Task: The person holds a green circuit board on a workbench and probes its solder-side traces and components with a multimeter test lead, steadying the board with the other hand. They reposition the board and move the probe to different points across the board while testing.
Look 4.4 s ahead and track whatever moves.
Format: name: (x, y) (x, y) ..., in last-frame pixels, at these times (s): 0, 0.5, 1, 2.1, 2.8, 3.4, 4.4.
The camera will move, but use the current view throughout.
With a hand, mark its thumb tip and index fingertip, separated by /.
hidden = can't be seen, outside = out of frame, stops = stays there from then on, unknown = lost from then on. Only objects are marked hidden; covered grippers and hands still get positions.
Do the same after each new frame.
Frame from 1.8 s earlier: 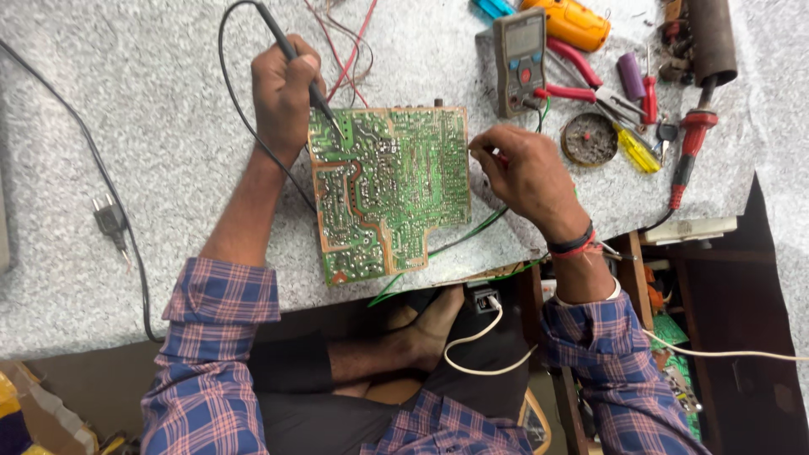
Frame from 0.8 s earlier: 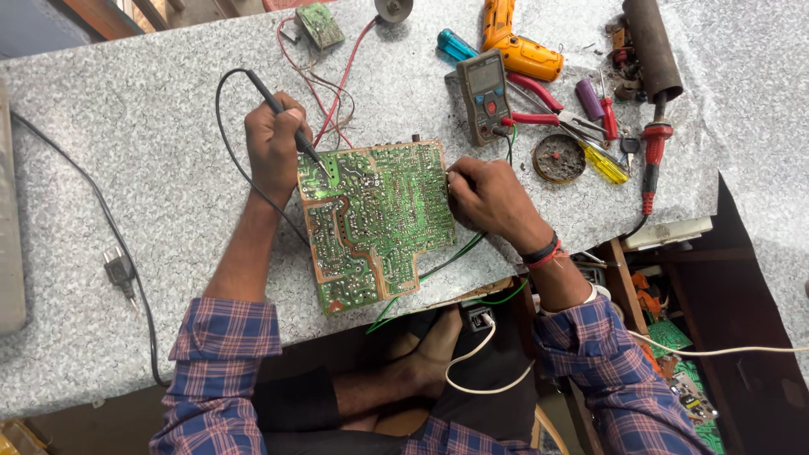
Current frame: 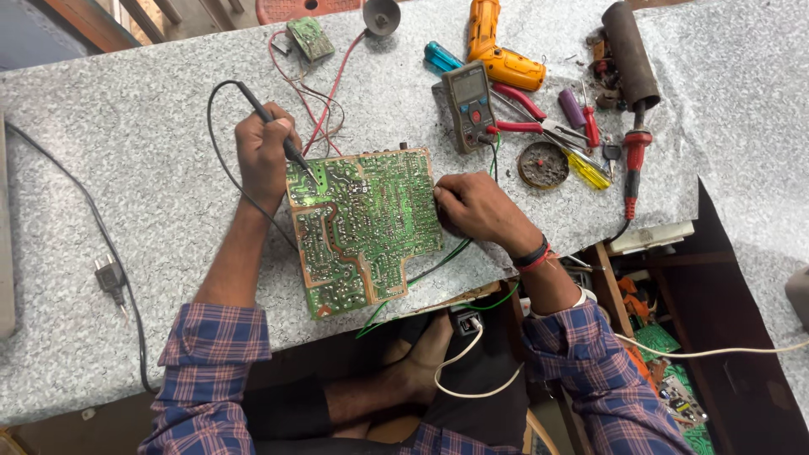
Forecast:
red multimeter probe: hidden hidden hidden (465, 167) (438, 201) stops
right hand: (437, 190)/(440, 196) (435, 194)/(443, 202) (438, 197)/(445, 208) (444, 166)/(441, 156) (421, 197)/(408, 187) (421, 191)/(409, 181) (414, 195)/(403, 186)

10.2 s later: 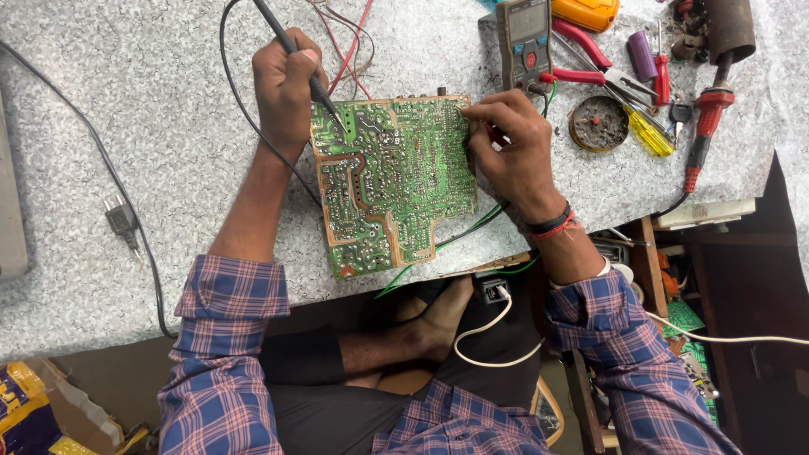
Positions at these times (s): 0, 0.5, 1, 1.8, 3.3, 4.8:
right hand: (477, 124)/(465, 110) (481, 132)/(462, 112) (493, 120)/(484, 100) (480, 139)/(463, 115) (477, 132)/(462, 109) (472, 130)/(464, 111)

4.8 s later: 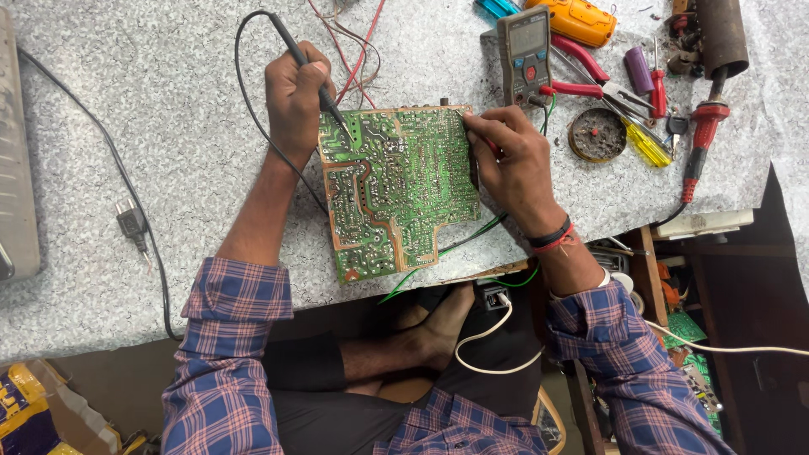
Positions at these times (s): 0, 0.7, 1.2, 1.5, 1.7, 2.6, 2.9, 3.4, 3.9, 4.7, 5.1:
red multimeter probe: (492, 145) (492, 149) (493, 155) (493, 155) (494, 155) (495, 154) (496, 152) stops
right hand: (474, 135)/(466, 116) (475, 138)/(466, 117) (476, 141)/(466, 120) (474, 142)/(469, 122) (474, 143)/(470, 121) (480, 136)/(472, 118) (480, 137)/(473, 119) (484, 141)/(476, 123) stops

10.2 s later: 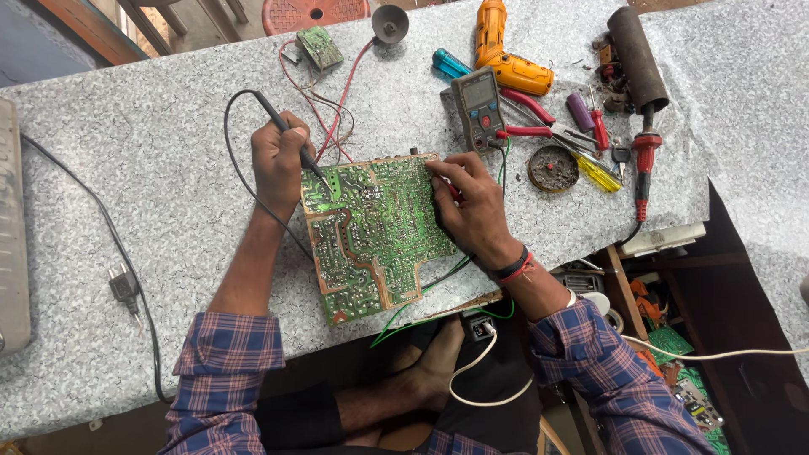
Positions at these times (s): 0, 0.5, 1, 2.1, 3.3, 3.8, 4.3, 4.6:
red multimeter probe: (454, 191) (453, 192) (449, 198) (442, 210) stops
right hand: (436, 180)/(430, 163) (436, 181)/(428, 164) (432, 187)/(421, 168) (422, 201)/(409, 181) stops

